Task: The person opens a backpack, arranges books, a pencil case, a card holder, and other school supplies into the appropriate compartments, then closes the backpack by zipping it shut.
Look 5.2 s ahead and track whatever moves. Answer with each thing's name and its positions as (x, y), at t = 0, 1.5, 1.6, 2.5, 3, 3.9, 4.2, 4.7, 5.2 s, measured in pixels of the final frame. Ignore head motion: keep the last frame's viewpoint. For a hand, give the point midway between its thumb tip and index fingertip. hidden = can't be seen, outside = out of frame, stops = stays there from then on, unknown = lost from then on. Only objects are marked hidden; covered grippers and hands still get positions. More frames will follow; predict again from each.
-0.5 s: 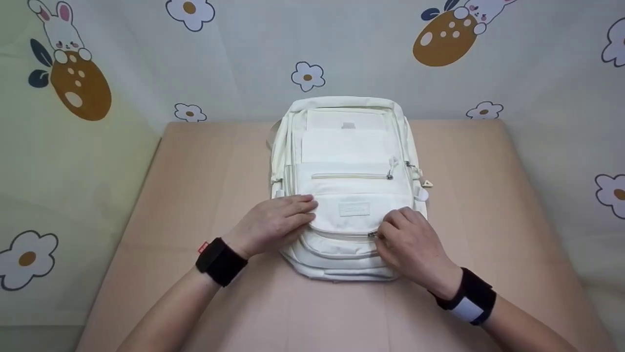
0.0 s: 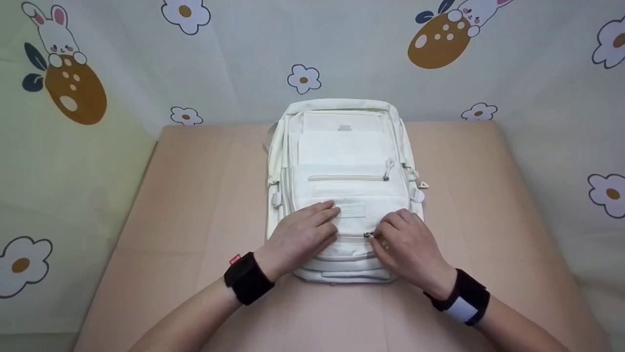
left hand: (332, 238) (329, 232) (333, 232) (361, 228) (362, 228) (394, 218) (393, 217) stops
right hand: (371, 241) (398, 235) (398, 235) (398, 235) (411, 217) (410, 217) (411, 215) (410, 195) (403, 172)

